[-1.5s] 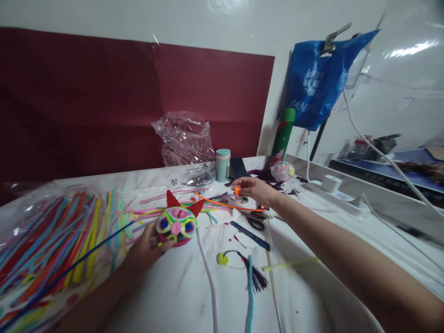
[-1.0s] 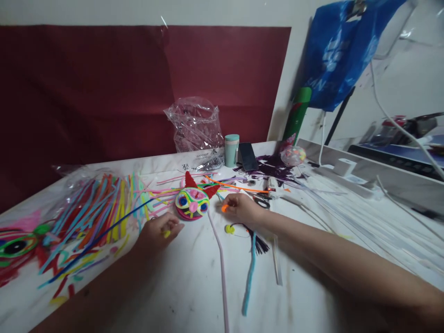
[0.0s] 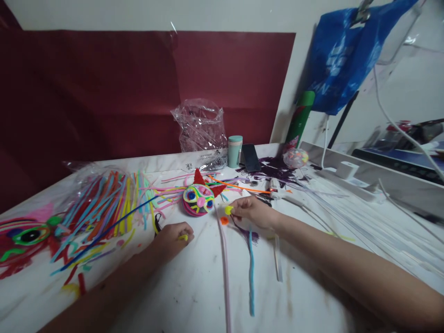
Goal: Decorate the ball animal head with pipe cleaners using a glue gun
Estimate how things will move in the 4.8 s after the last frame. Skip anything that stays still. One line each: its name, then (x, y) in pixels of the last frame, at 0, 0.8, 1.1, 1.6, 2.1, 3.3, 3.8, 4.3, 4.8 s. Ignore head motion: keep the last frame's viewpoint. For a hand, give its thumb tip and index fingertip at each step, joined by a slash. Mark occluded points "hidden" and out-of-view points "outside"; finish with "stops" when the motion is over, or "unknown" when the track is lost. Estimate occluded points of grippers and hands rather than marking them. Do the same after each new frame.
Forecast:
multicolored ball animal head with red ears: (199, 199) (199, 199) (199, 199) (199, 199) (190, 199) (200, 194) stops
yellow coil with dark purple tassel: (228, 210) (245, 177) (244, 171) (239, 213) stops
yellow pipe cleaner: (182, 238) (190, 238) (186, 240) (172, 191) (174, 197) (191, 222) (197, 240) (170, 230) (165, 239)
pale pink pipe cleaner: (226, 264) (236, 252) (212, 274) stops
left hand: (192, 236)/(193, 237) (203, 235)/(205, 233) (217, 248)/(222, 250) (192, 205)/(180, 188) (187, 209)/(180, 196) (191, 231)/(185, 242) (203, 247)/(203, 235) (208, 250)/(203, 260) (204, 254)/(198, 263)
right hand: (229, 211)/(230, 217) (244, 179)/(247, 182) (242, 171)/(245, 176) (233, 202)/(231, 198) (207, 200)/(201, 196) (219, 199)/(216, 198) (208, 229)/(211, 232) (207, 242)/(208, 247) (214, 258)/(214, 260)

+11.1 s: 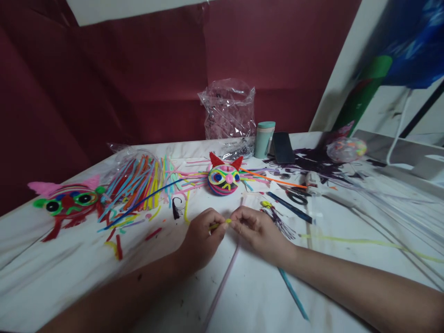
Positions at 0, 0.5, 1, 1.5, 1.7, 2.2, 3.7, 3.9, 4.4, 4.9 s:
yellow pipe cleaner: (222, 223) (222, 226) (224, 226) (222, 222) (222, 223) (224, 235) (223, 226) (226, 224) (223, 226) (227, 233)
left hand: (224, 224)/(222, 232) (220, 229)/(223, 234) (224, 228)/(224, 234) (221, 224)/(222, 230) (223, 225)/(222, 231) (223, 234)/(225, 239) (221, 226)/(221, 232) (223, 227)/(223, 234) (221, 230)/(222, 236) (223, 232)/(223, 240)
right hand: (230, 222)/(232, 228) (228, 228)/(230, 233) (233, 225)/(234, 231) (228, 223)/(229, 228) (229, 222)/(231, 230) (235, 233)/(234, 243) (227, 224)/(230, 230) (232, 224)/(234, 232) (230, 227)/(230, 234) (233, 233)/(233, 241)

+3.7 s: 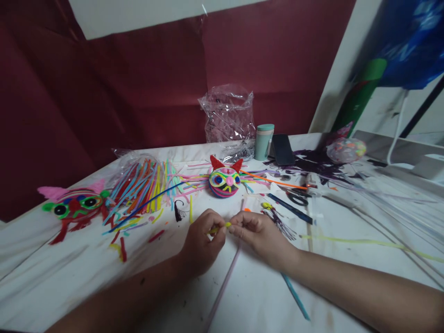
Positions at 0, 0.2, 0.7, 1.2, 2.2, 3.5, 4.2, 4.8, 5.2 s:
yellow pipe cleaner: (223, 227) (227, 225) (224, 227) (228, 234) (227, 223) (228, 233) (226, 230) (225, 229) (229, 238)
left hand: (222, 227)/(222, 233) (224, 228)/(224, 235) (222, 231)/(223, 237) (224, 233)/(224, 241) (225, 223)/(222, 232) (224, 234)/(225, 242) (223, 231)/(223, 238) (223, 231)/(222, 237) (223, 236)/(224, 245)
right hand: (228, 225)/(230, 231) (232, 225)/(234, 233) (230, 228)/(231, 234) (234, 234)/(234, 242) (234, 224)/(235, 230) (234, 233)/(234, 241) (234, 229)/(234, 237) (231, 229)/(232, 235) (233, 240)/(233, 247)

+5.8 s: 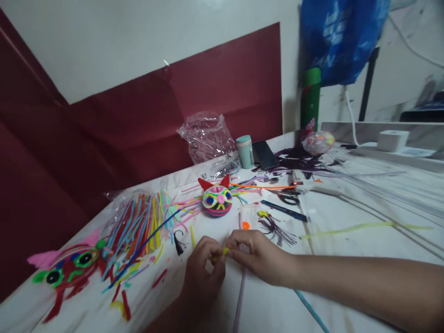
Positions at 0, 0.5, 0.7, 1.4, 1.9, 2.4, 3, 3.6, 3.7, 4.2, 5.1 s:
yellow pipe cleaner: (223, 252) (194, 248) (227, 253) (229, 257) (224, 250) (230, 257) (227, 251) (226, 251) (225, 250) (230, 258) (228, 252)
left hand: (222, 253)/(221, 263) (228, 259)/(227, 271) (225, 254)/(224, 265) (225, 255)/(225, 268) (223, 253)/(223, 261) (225, 256)/(225, 268) (225, 254)/(225, 263) (224, 257)/(225, 265) (223, 255)/(223, 263) (225, 259)/(228, 268) (223, 255)/(225, 263)
right hand: (228, 251)/(230, 259) (241, 262)/(242, 269) (234, 254)/(232, 262) (237, 256)/(238, 266) (231, 250)/(230, 258) (236, 258)/(237, 267) (232, 250)/(233, 259) (232, 254)/(232, 260) (230, 251)/(231, 257) (235, 257)/(236, 266) (231, 251)/(235, 261)

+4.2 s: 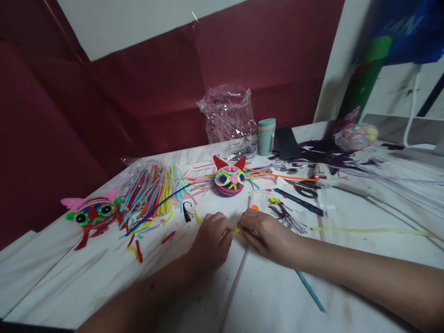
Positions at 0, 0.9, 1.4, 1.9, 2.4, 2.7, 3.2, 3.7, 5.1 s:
yellow pipe cleaner: (237, 230) (235, 225) (232, 223) (237, 228) (233, 222) (235, 226) (235, 229) (237, 229) (236, 224)

